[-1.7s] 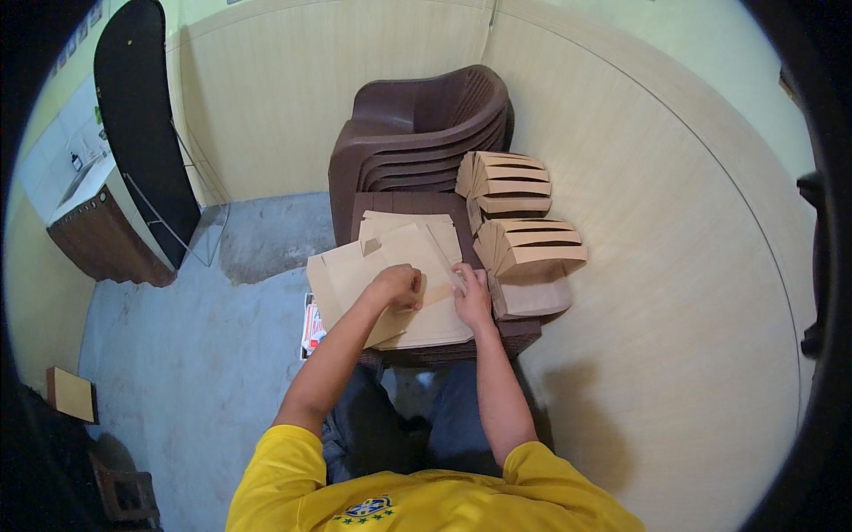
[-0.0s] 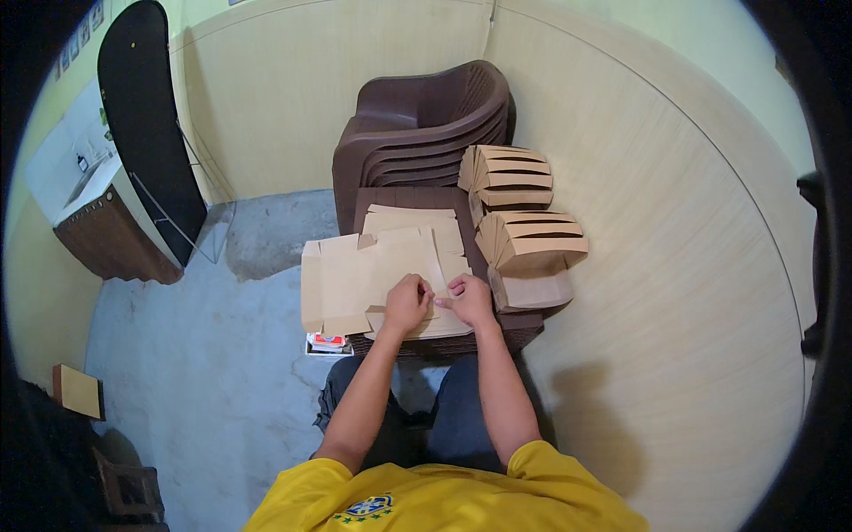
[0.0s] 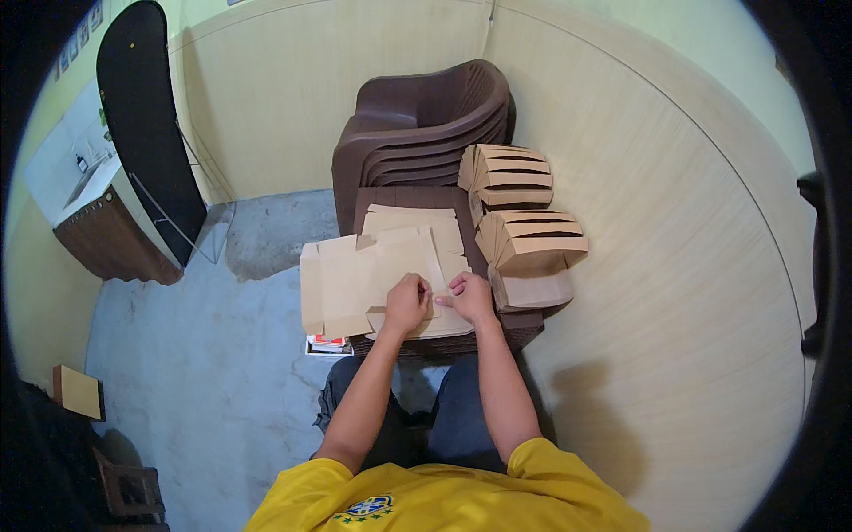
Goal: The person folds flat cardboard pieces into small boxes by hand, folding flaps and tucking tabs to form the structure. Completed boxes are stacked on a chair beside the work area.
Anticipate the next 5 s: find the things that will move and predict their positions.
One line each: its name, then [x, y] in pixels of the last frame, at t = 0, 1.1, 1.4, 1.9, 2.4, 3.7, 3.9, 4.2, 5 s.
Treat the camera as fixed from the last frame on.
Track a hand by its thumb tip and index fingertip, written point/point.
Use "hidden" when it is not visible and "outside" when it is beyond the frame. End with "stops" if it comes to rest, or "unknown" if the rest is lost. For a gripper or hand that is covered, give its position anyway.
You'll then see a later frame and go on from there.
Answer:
brown cardboard box blank: [370, 277] [368, 274] [369, 275] [366, 276] [364, 275] [365, 268] [368, 277] [379, 267] [398, 265]
left hand: [428, 293]/[423, 287] [436, 307]/[431, 287] [436, 291]/[437, 270] [435, 286]/[436, 274] [431, 283]/[413, 256] [412, 287]/[406, 272] [410, 280]/[401, 262] [407, 265]/[392, 248] [423, 261]/[403, 242]
right hand: [439, 302]/[452, 288] [446, 269]/[456, 260] [450, 272]/[453, 263] [451, 278]/[450, 257] [451, 270]/[459, 257] [435, 271]/[439, 276] [461, 265]/[458, 271] [481, 264]/[467, 269] [455, 275]/[448, 268]

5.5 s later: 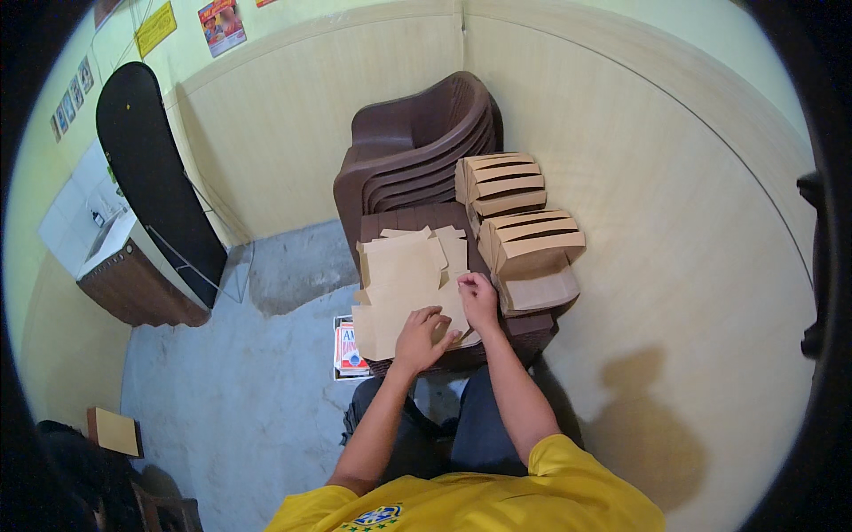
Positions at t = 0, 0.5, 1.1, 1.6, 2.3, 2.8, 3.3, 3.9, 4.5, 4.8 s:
left hand: [455, 340]/[446, 318] [443, 337]/[437, 315] [434, 313]/[431, 298] [464, 337]/[451, 319] [446, 310]/[437, 301] [444, 307]/[444, 300] [443, 310]/[442, 309] [448, 312]/[444, 305] [396, 338]/[369, 337] [404, 340]/[382, 338]
right hand: [460, 285]/[461, 278] [444, 306]/[456, 295] [441, 322]/[444, 307] [456, 301]/[460, 296] [447, 300]/[455, 285] [450, 298]/[456, 288] [447, 311]/[450, 305] [450, 309]/[454, 302] [418, 358]/[410, 348] [432, 343]/[425, 338]

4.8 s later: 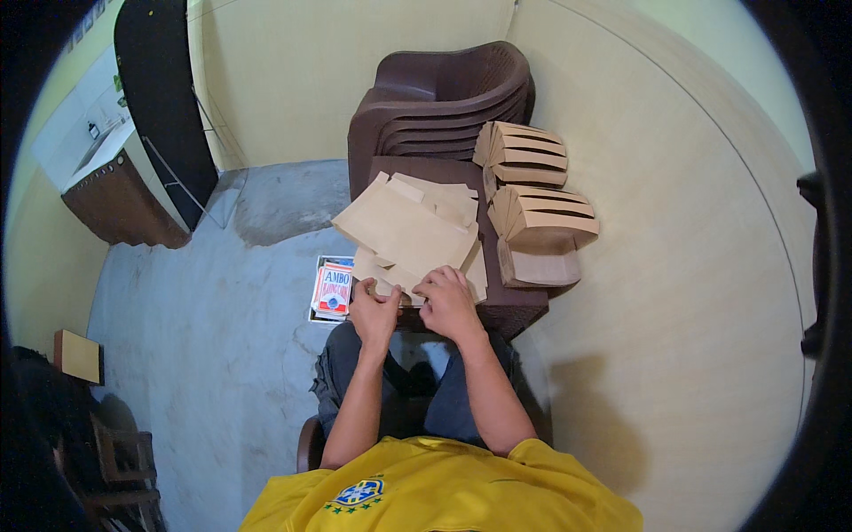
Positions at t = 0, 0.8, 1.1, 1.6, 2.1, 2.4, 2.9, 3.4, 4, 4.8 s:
brown cardboard box blank: [410, 237] [413, 236] [419, 220] [416, 223] [428, 216] [441, 215] [432, 219] [436, 222] [450, 227] [453, 251]
left hand: [397, 289]/[373, 284] [413, 292]/[398, 280] [418, 295]/[409, 278] [419, 292]/[404, 279] [419, 295]/[409, 285] [421, 300]/[416, 286] [420, 306]/[410, 279] [413, 286]/[396, 265] [401, 281]/[395, 271] [409, 280]/[401, 267]
right hand: [427, 298]/[421, 291] [424, 287]/[424, 278] [429, 285]/[429, 273] [426, 295]/[427, 279] [425, 301]/[424, 285] [424, 300]/[422, 284] [422, 287]/[420, 277] [416, 282]/[412, 272] [410, 256]/[415, 255] [420, 282]/[418, 272]

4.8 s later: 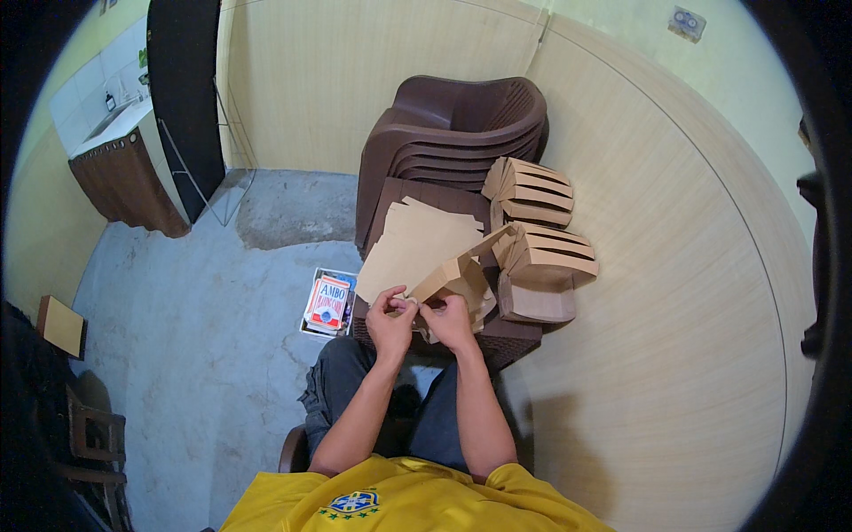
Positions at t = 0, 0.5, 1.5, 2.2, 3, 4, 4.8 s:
brown cardboard box blank: [455, 279] [455, 281] [444, 276] [419, 273] [404, 272] [401, 273] [406, 293]
left hand: [410, 302]/[403, 289] [412, 306]/[406, 293] [404, 302]/[396, 286] [387, 292]/[353, 271] [442, 278]/[425, 288] [427, 282]/[423, 282] [440, 301]/[443, 300]
right hand: [419, 306]/[419, 296] [420, 308]/[417, 301] [415, 315]/[408, 306] [462, 289]/[464, 279] [450, 303]/[451, 280] [453, 303]/[452, 293] [448, 301]/[453, 296]

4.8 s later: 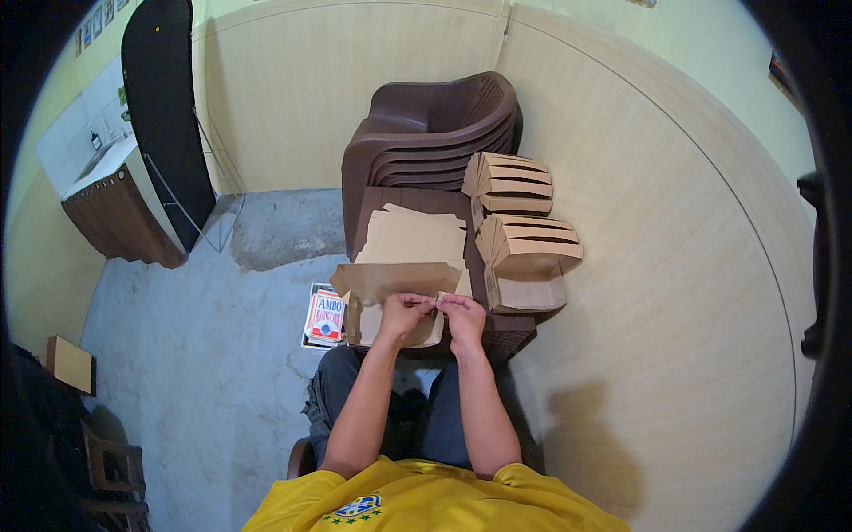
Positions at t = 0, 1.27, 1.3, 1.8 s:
brown cardboard box blank: [395, 298] [383, 296] [383, 298] [388, 279]
left hand: [430, 302]/[432, 301] [424, 258]/[419, 263] [428, 263]/[421, 268] [429, 280]/[428, 280]
right hand: [437, 301]/[442, 296] [448, 284]/[452, 273] [446, 285]/[450, 275] [438, 285]/[440, 282]

